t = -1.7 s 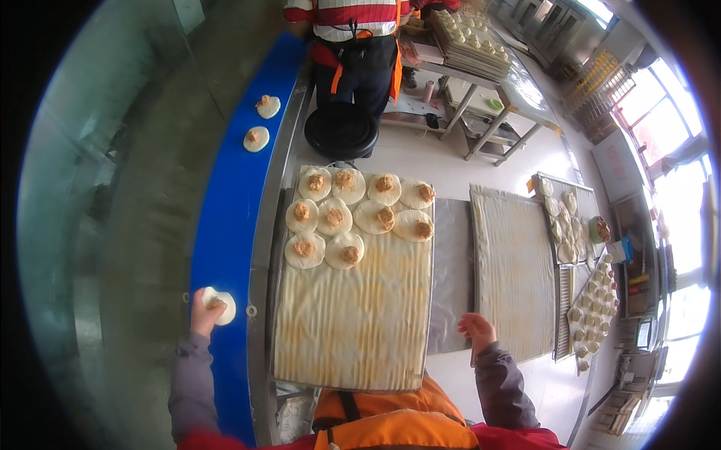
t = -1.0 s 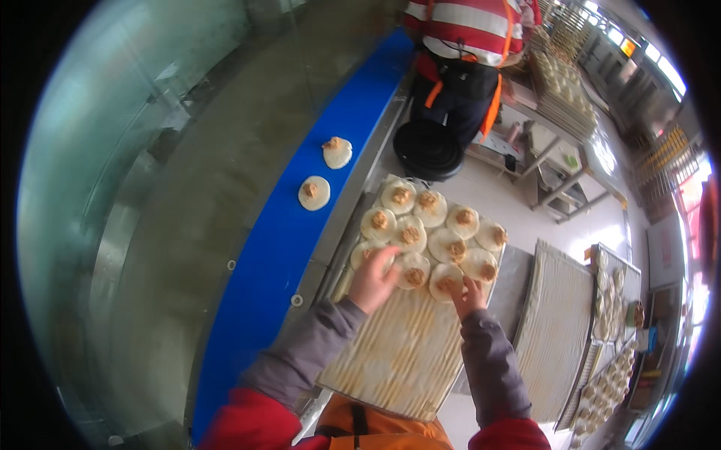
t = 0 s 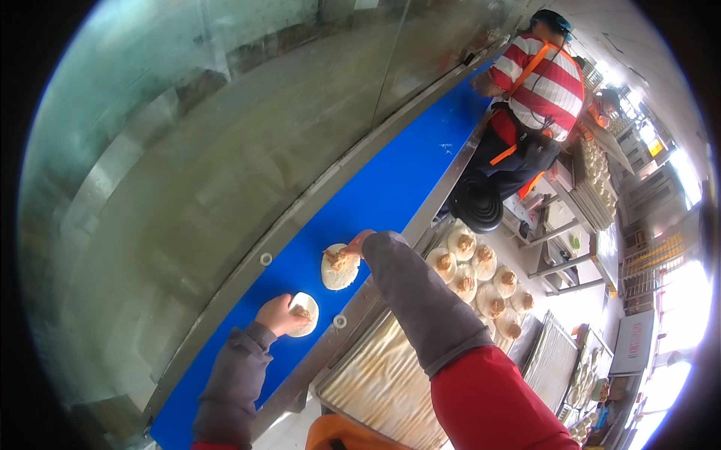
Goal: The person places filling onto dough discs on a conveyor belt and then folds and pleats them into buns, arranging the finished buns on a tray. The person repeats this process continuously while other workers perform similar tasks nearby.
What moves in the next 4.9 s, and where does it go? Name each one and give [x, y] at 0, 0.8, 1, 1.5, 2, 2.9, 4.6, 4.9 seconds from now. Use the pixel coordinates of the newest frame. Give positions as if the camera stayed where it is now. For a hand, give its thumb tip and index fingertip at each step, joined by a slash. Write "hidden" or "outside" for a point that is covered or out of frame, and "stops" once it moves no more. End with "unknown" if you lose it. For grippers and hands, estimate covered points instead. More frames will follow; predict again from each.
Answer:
dough disc with filling: [300, 314] [245, 384] [257, 391] [420, 376] [426, 364] [406, 334] [407, 328] [407, 328]
dough disc with filling: [339, 265] [266, 357] [297, 373] [464, 371] [494, 347] stops
left hand: [310, 317]/[294, 298] [231, 378]/[234, 368] [243, 386]/[248, 375] [406, 376]/[408, 368] [415, 362]/[416, 352] [408, 339]/[403, 316] unknown
right hand: [339, 251]/[350, 244] [254, 371]/[254, 357] [271, 378]/[267, 375] [453, 371]/[448, 364] [490, 357]/[507, 341] [441, 388]/[443, 380] [446, 380]/[442, 372] [453, 398]/[450, 394]

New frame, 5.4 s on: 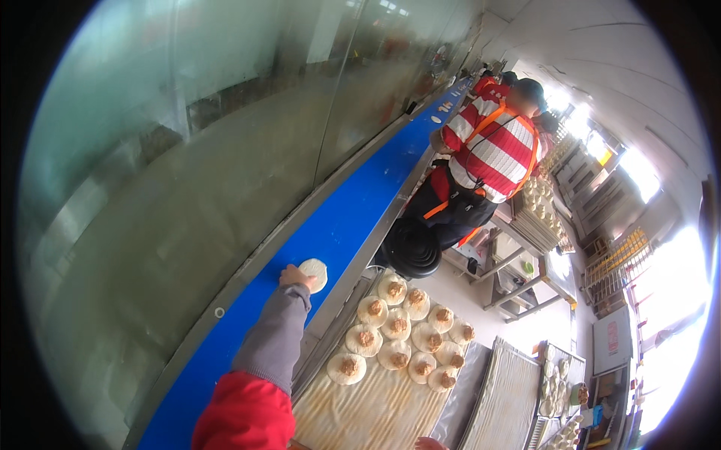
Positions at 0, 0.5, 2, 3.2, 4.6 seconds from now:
plain dough disc: [311, 276] [295, 326] hidden hidden hidden
left hand: [312, 278]/[295, 270] [286, 314]/[281, 306] outside outside outside
right hand: [422, 442]/[419, 436] [414, 441]/[411, 438] [564, 388]/[558, 387] outside outside

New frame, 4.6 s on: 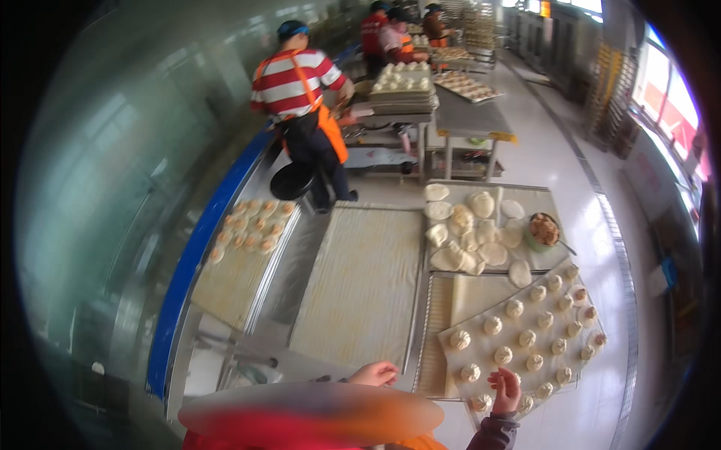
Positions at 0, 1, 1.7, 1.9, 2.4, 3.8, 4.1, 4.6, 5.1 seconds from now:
dough disc with filling: hidden [240, 177] [240, 177] [240, 177] [240, 177] [192, 293] [183, 311] [165, 310] [246, 263]
left hand: [394, 374]/[398, 374] [193, 296]/[195, 289] [188, 298]/[192, 295] [187, 296]/[193, 292] [190, 287]/[196, 284] [189, 294]/[191, 288] [184, 316]/[184, 309] [172, 320]/[174, 315] [245, 265]/[248, 254]
right hand: [500, 378]/[500, 370] [331, 346]/[332, 338] [285, 327]/[294, 325] [274, 320]/[283, 318] [275, 325]/[283, 325] [293, 376]/[299, 377] [289, 372]/[295, 373] [291, 329]/[291, 327] [254, 268]/[258, 268]

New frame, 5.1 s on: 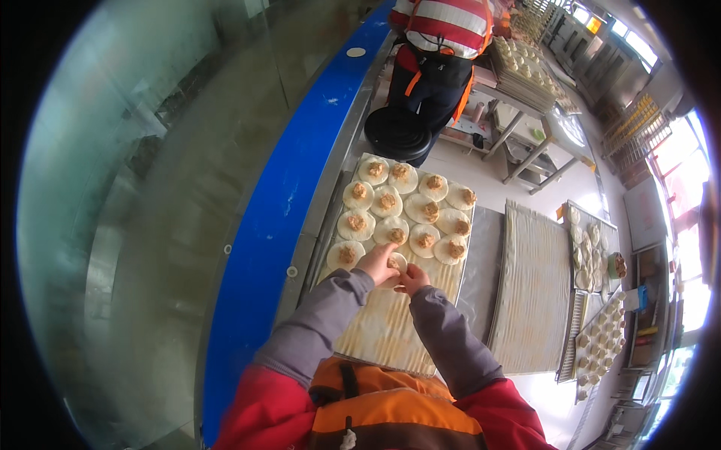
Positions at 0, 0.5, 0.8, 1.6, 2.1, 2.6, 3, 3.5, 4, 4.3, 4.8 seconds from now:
dough disc with filling: [393, 268] [370, 264] [390, 271] [384, 268] stops
plain dough disc: [356, 52] [356, 52] [356, 52] [356, 52] [239, 117] [194, 148] [267, 236] [511, 339] [598, 259] hidden hidden
left hand: [395, 271]/[395, 252] [377, 253]/[377, 241] [351, 220]/[352, 215] [319, 172]/[315, 170] [299, 167]/[289, 163] [291, 202]/[282, 196] [330, 282]/[333, 270] [381, 320]/[386, 309] [394, 344]/[393, 338] [389, 356]/[387, 350] [381, 343]/[386, 337]
right hand: [396, 271]/[396, 268] [417, 279]/[419, 274] [422, 281]/[424, 277] [424, 285]/[428, 278] [416, 284]/[420, 281] [411, 280]/[416, 276] [379, 293]/[377, 282] [472, 336]/[470, 330] [588, 262]/[582, 259] [522, 264]/[514, 258] [437, 336]/[431, 329]

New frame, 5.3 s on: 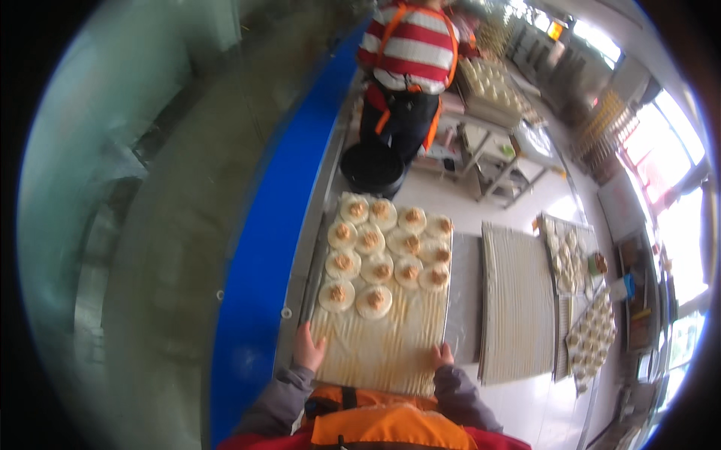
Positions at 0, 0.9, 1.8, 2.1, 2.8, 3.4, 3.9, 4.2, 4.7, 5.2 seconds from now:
left hand: [323, 339]/[307, 322] [333, 334]/[314, 321] [329, 332]/[315, 315] [326, 332]/[312, 313] [314, 325]/[303, 308] [317, 326]/[303, 309] [328, 328]/[312, 311] [335, 327]/[318, 311] [335, 329]/[326, 315] [338, 331]/[331, 318]
right hand: [434, 347]/[439, 344] [432, 324]/[444, 327] [434, 344]/[446, 347] [430, 343]/[440, 347] [421, 342]/[433, 342] [424, 342]/[436, 340] [429, 342]/[440, 341] unknown

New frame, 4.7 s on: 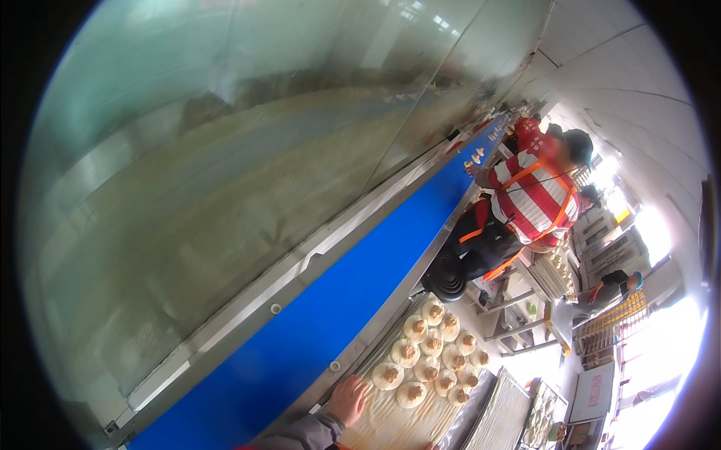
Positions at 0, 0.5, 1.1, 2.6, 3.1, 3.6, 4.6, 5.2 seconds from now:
dough disc with filling: [469, 166] [469, 166] [469, 166] [469, 166] [469, 166] [361, 286] [322, 358] [424, 404]
dough disc with filling: [475, 159] [475, 159] [475, 159] [475, 159] [475, 159] [475, 159] [425, 314] [477, 398]
left hand: [364, 399]/[366, 385] [365, 400]/[367, 388] [363, 399]/[366, 387] [346, 311]/[348, 306] [360, 270]/[359, 266] [373, 285]/[376, 272] [293, 369]/[295, 352] [435, 405]/[436, 400]

